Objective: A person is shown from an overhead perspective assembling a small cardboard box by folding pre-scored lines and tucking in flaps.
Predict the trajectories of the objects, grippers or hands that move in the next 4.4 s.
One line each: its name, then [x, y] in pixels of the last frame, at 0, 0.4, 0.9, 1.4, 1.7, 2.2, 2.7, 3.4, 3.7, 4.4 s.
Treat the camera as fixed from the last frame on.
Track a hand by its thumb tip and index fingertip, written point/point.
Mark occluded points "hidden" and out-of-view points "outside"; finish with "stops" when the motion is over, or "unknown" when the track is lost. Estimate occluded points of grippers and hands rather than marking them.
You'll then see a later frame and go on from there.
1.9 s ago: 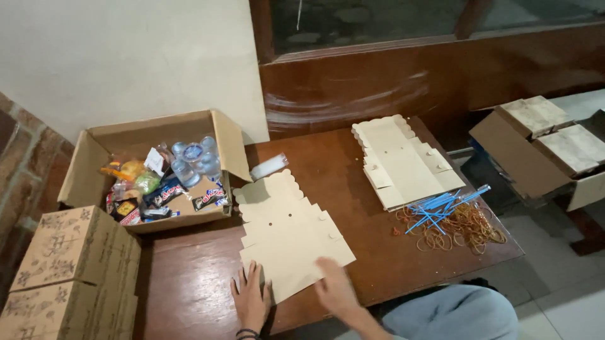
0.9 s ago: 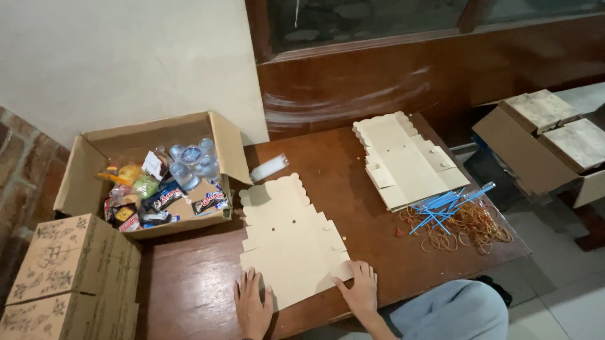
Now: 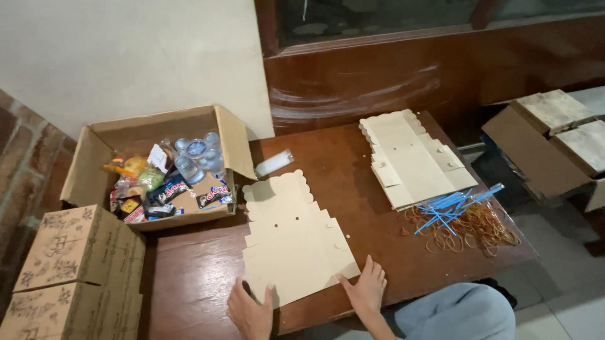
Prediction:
left hand: [270, 287]/[238, 278] [275, 297]/[241, 283] [278, 297]/[256, 285] [290, 305]/[273, 277] [279, 291]/[276, 277] [275, 278]/[276, 278] [274, 278]/[275, 274] [272, 279]/[272, 267] stops
right hand: [338, 274]/[371, 256] [340, 277]/[355, 274] [334, 284]/[342, 272] [316, 292]/[323, 267] [326, 273]/[319, 267] [325, 265]/[324, 266] [325, 265]/[325, 266] [324, 266]/[326, 262] stops

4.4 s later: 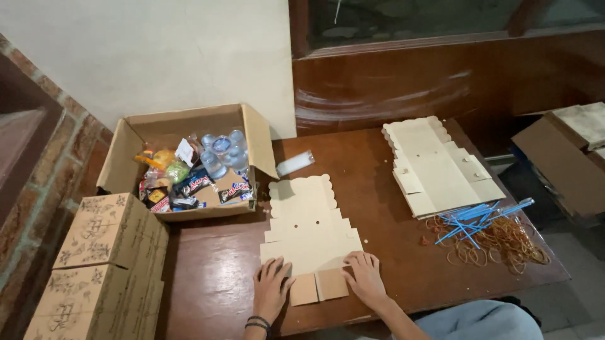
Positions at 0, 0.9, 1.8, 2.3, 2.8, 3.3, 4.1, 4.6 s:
scalloped cardboard box blank: [308, 238] [312, 256] stops
left hand: [294, 277]/[290, 266] [301, 311]/[258, 277] [301, 305]/[279, 270] [303, 311]/[289, 253] stops
right hand: [343, 269]/[344, 263] [342, 300]/[374, 263] [334, 297]/[348, 260] [331, 302]/[335, 250] stops

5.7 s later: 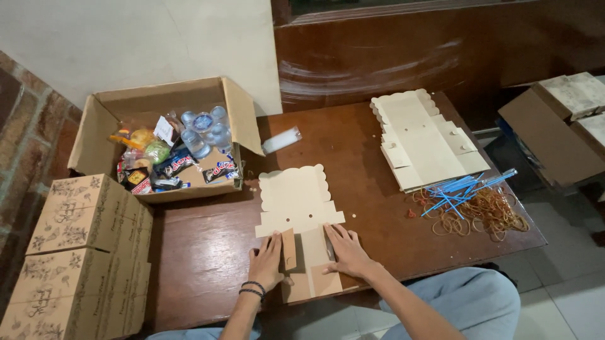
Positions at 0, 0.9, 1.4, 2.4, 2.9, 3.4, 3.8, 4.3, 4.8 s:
left hand: [293, 284]/[278, 233] [292, 279]/[284, 262] [287, 252]/[261, 241] [280, 246]/[255, 228] [287, 252]/[275, 217] [281, 244]/[278, 209] [283, 247]/[278, 215] [286, 247]/[278, 223] [285, 246]/[278, 226]
right hand: [321, 273]/[325, 225] [324, 271]/[326, 252] [323, 247]/[332, 230] [323, 247]/[334, 222] [320, 254]/[325, 205] [325, 250]/[320, 201] [321, 253]/[322, 212] [320, 250]/[323, 224] [329, 274]/[343, 252]

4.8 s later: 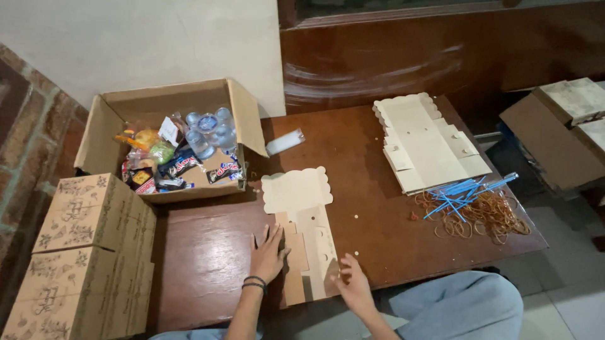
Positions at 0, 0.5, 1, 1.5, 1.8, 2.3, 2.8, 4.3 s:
left hand: [288, 247]/[281, 227] [288, 237]/[285, 233] [284, 234]/[265, 211] [286, 233]/[274, 200] [288, 235]/[276, 195] [276, 225]/[281, 189] [276, 226]/[280, 186] [311, 310]/[307, 279]
right hand: [332, 276]/[346, 254] [323, 254]/[335, 225] [326, 226]/[322, 219] [320, 224]/[336, 192] [318, 226]/[324, 188] [319, 225]/[320, 176] [320, 226]/[318, 178] [323, 309]/[331, 286]

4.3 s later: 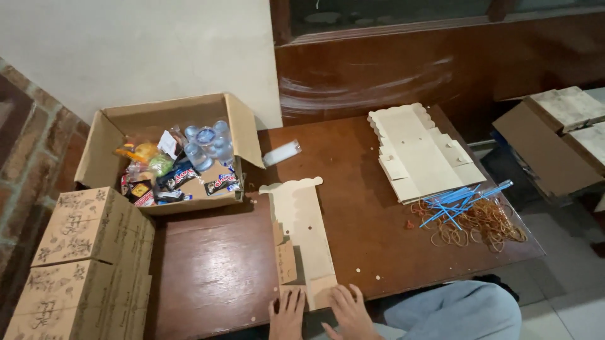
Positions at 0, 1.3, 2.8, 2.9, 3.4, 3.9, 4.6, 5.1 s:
scalloped cardboard box blank: [301, 244] [301, 245] [298, 233] [297, 233] [296, 233] [299, 231] stops
left hand: [308, 324]/[304, 292] [305, 301]/[290, 286] [294, 282]/[283, 289] [292, 277]/[276, 289] [290, 275]/[273, 253] [277, 274]/[284, 260] [283, 273]/[283, 263] [288, 275]/[288, 262]
right hand: [320, 323]/[327, 300] [328, 313]/[326, 275] [324, 273]/[345, 272] [323, 272]/[329, 273] [323, 268]/[330, 243] [277, 300]/[281, 268] [299, 294]/[312, 259] [304, 284]/[319, 253]

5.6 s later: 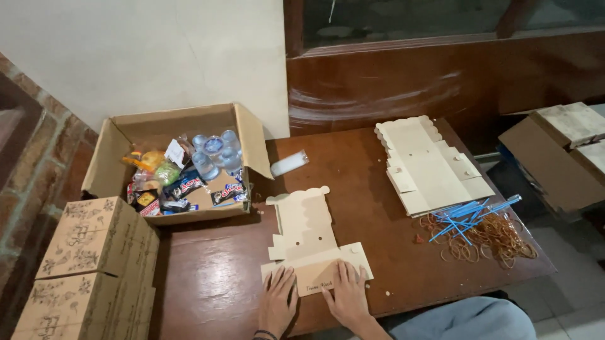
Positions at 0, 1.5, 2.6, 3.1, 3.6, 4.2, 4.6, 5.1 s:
scalloped cardboard box blank: [310, 245] [306, 245] [306, 245] [309, 254] [313, 268] [312, 284] [314, 287] [308, 292]
right hand: [322, 286]/[334, 263] [318, 232]/[330, 217] [340, 222]/[346, 222] [345, 235]/[345, 237] [346, 265]/[347, 265] [343, 266]/[336, 264] [319, 276]/[321, 256] [288, 277]/[285, 273]

